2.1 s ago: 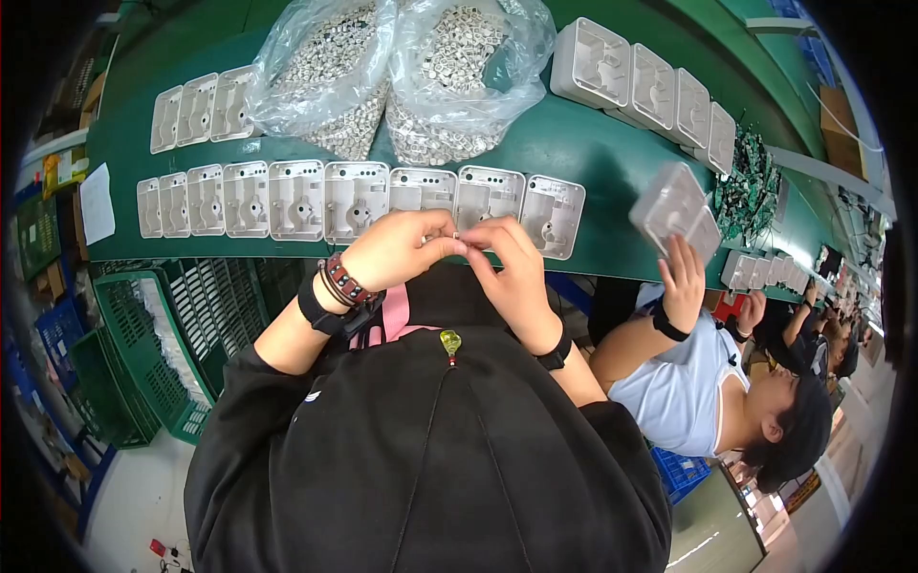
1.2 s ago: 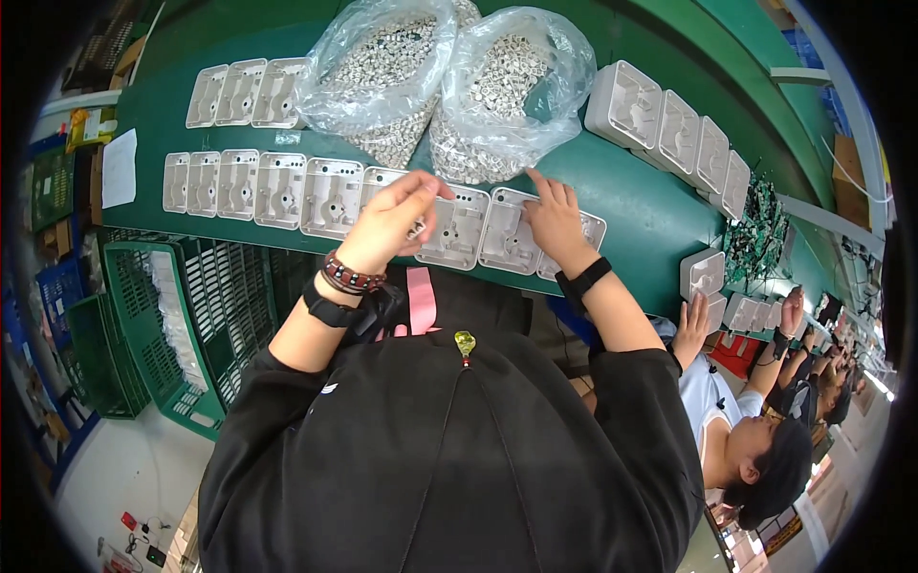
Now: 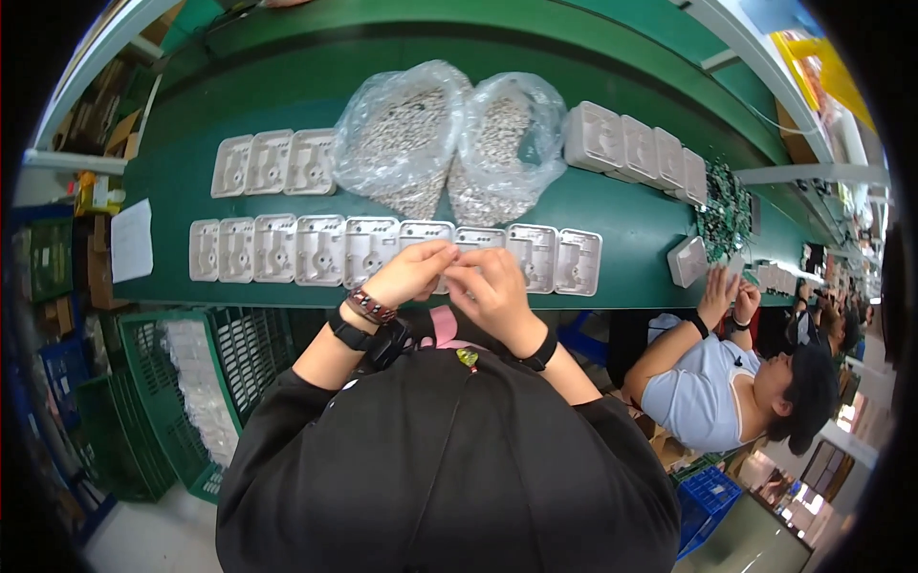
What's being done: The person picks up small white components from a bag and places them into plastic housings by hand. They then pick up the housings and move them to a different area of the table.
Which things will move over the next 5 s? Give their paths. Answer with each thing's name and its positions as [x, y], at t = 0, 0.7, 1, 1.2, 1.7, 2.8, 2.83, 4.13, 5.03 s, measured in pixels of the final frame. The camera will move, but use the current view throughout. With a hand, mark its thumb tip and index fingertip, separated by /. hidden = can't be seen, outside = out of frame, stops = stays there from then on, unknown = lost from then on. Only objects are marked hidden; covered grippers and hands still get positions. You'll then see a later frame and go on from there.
handful of small white components: hidden [388, 279] [382, 286] [381, 288] hidden hidden hidden [428, 323] hidden
left hand: [451, 250]/[455, 266] [405, 285]/[398, 282] [403, 292]/[392, 286] [400, 295]/[389, 288] [332, 243]/[339, 234] [167, 380]/[172, 362] [171, 390]/[175, 373] [415, 319]/[433, 316] [243, 267]/[250, 276]
right hand: [456, 281]/[453, 271] [414, 288]/[411, 279] [406, 289]/[404, 284] [405, 290]/[403, 284] [493, 243]/[495, 236] [504, 228]/[503, 224] [506, 227]/[504, 224] [434, 323]/[424, 311] [346, 244]/[349, 238]

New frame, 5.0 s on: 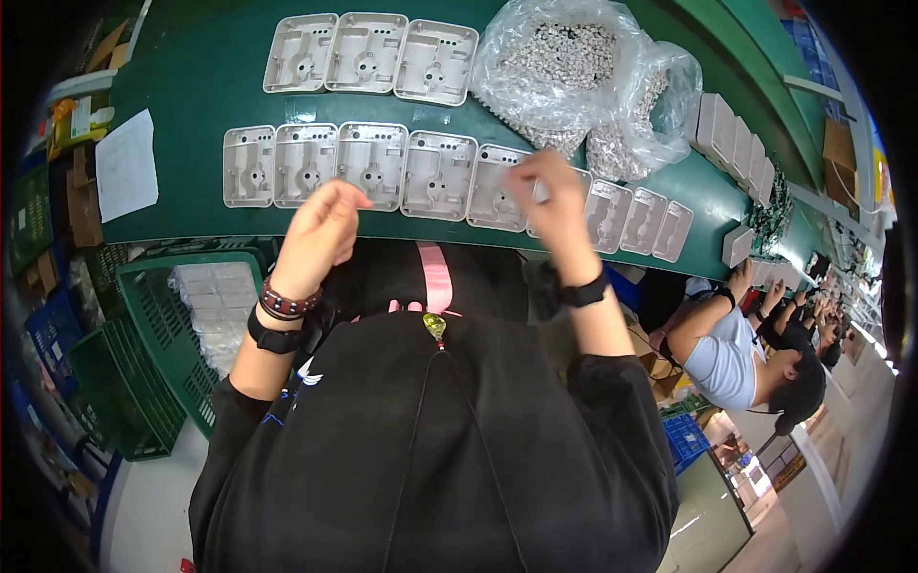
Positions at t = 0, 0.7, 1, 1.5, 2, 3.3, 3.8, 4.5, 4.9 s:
handful of small white components: hidden hidden hidden [367, 206] [366, 208] [390, 213] [374, 251] [370, 244] [336, 229]
left hand: [362, 206]/[365, 216] [345, 183]/[353, 184] [350, 197]/[357, 197] [354, 207]/[361, 206] [358, 208]/[363, 208] [390, 197]/[414, 198] [387, 215]/[413, 232] [382, 201]/[407, 218] [321, 197]/[330, 188]
right hand: [505, 186]/[512, 181] [566, 182]/[569, 179] [564, 181]/[566, 177] [565, 179]/[568, 177] [569, 176]/[569, 177] [545, 174]/[542, 156] [406, 244]/[397, 233] [429, 228]/[433, 216] [524, 171]/[528, 168]

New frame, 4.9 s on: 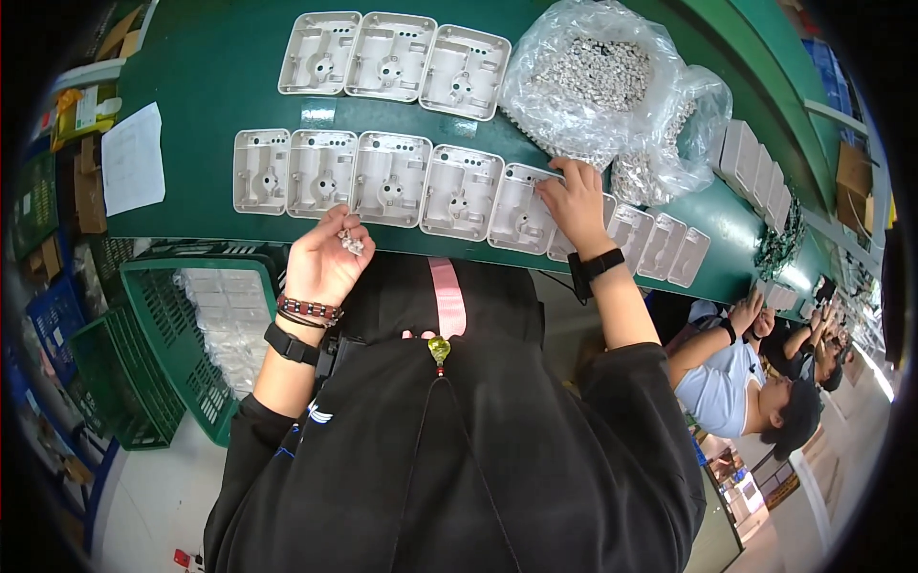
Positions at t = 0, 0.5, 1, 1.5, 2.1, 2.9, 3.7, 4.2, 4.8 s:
handful of small white components: [350, 244] [359, 253] [377, 214] [374, 251] [333, 217] [357, 208] [357, 209] [329, 213] [328, 205]
left hand: [335, 210]/[345, 200] [347, 210]/[377, 212] [374, 211]/[388, 216] [397, 265]/[358, 255] [353, 208]/[350, 198] [340, 205]/[365, 196] [354, 218]/[359, 225] [336, 216]/[342, 205] [325, 214]/[325, 207]
right hand: [546, 188]/[551, 185] [544, 185]/[540, 177] [403, 218]/[399, 205] [394, 257]/[390, 244] [486, 164]/[488, 160] [409, 192]/[401, 179] [369, 209]/[365, 202] [421, 153]/[421, 149] [393, 167]/[386, 158]

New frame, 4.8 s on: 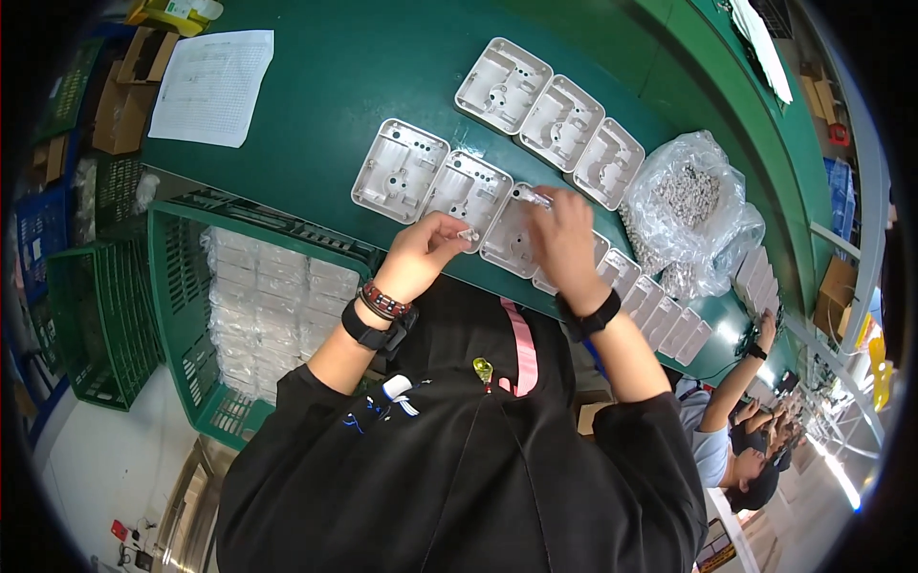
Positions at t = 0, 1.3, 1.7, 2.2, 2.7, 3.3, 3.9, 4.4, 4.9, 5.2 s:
handful of small white components: hidden hidden hidden hidden [659, 192] [655, 262] [616, 254] [540, 179] [481, 182] [468, 189]
left hand: [464, 242]/[461, 234] [433, 208]/[437, 203] [460, 215]/[464, 211] [504, 266]/[505, 254] [524, 280]/[525, 267] [656, 227]/[665, 240] [631, 219]/[635, 232] [533, 187]/[527, 187] [476, 175]/[477, 176] [463, 191]/[473, 191]
right hand: [533, 222]/[531, 212] [523, 181]/[524, 172] [669, 205]/[673, 199] [663, 197]/[664, 193] [655, 194]/[660, 187] [663, 261]/[669, 253] [628, 232]/[630, 226] [558, 161]/[556, 158] [495, 165]/[500, 162] [477, 178]/[485, 167]

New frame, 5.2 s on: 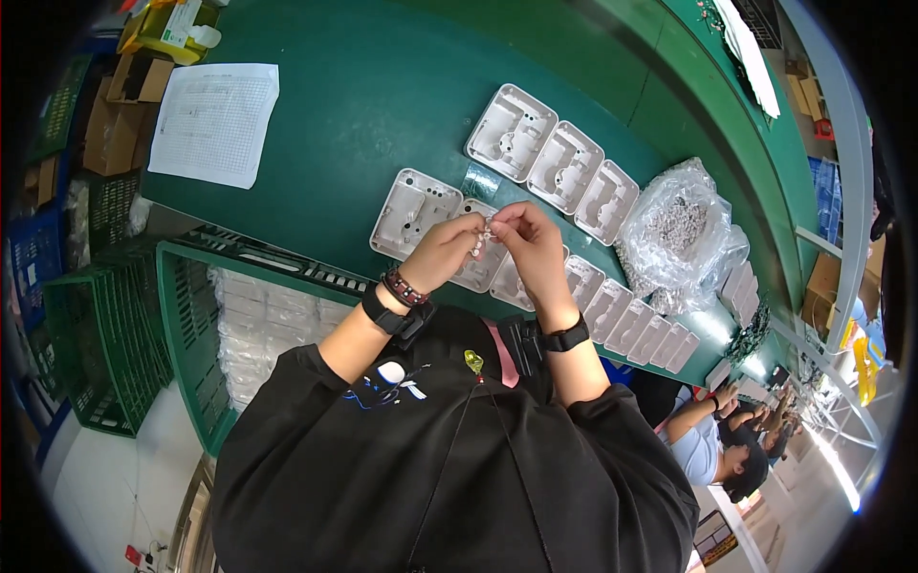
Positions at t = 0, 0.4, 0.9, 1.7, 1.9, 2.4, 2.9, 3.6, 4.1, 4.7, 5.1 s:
handful of small white components: [480, 239] [461, 246] [349, 214] [374, 222] [399, 223] [532, 255] [556, 229] [532, 235] [544, 245] [565, 225] [563, 206]
left hand: [475, 240]/[485, 240] [463, 255]/[461, 252] [364, 201]/[357, 203] [392, 207]/[390, 207] [419, 216]/[416, 216] [523, 243]/[524, 248] [561, 223]/[563, 219] [546, 233]/[541, 228] [560, 250]/[558, 247] [569, 231]/[572, 216] [557, 212]/[560, 203]
right hand: [490, 230]/[496, 219] [472, 250]/[477, 243] [440, 193]/[442, 189] [445, 209]/[444, 191] [455, 218]/[453, 196] [535, 264]/[545, 252] [629, 199]/[635, 198] [609, 183]/[608, 180] [614, 188]/[612, 181] [615, 196]/[617, 182] [591, 218]/[594, 203]

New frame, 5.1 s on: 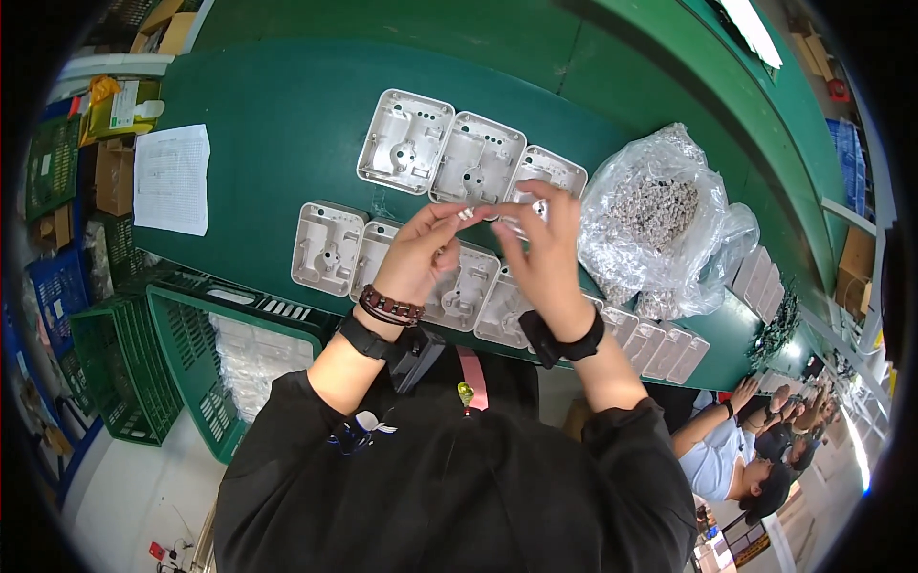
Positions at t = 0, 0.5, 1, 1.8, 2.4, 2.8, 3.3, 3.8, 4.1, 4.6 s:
handful of small white components: [465, 215] [456, 224] [444, 225] [423, 227] [389, 240] [331, 230] [318, 228] [341, 237] [361, 238] [379, 250]
left hand: [457, 224]/[461, 211] [453, 241]/[454, 227] [401, 233]/[407, 212] [412, 221]/[424, 221] [406, 247]/[402, 232] [357, 236]/[352, 216] [326, 230]/[320, 211] [343, 235]/[338, 216] [368, 238]/[367, 219] [391, 251]/[393, 242]
right hand: [508, 223]/[505, 204] [485, 220]/[484, 213] [508, 143]/[507, 138] [427, 236]/[420, 211] [417, 239]/[414, 230] [409, 180]/[403, 169] [448, 116]/[446, 109] [466, 121]/[448, 111] [455, 121]/[445, 110] [452, 128]/[447, 111]

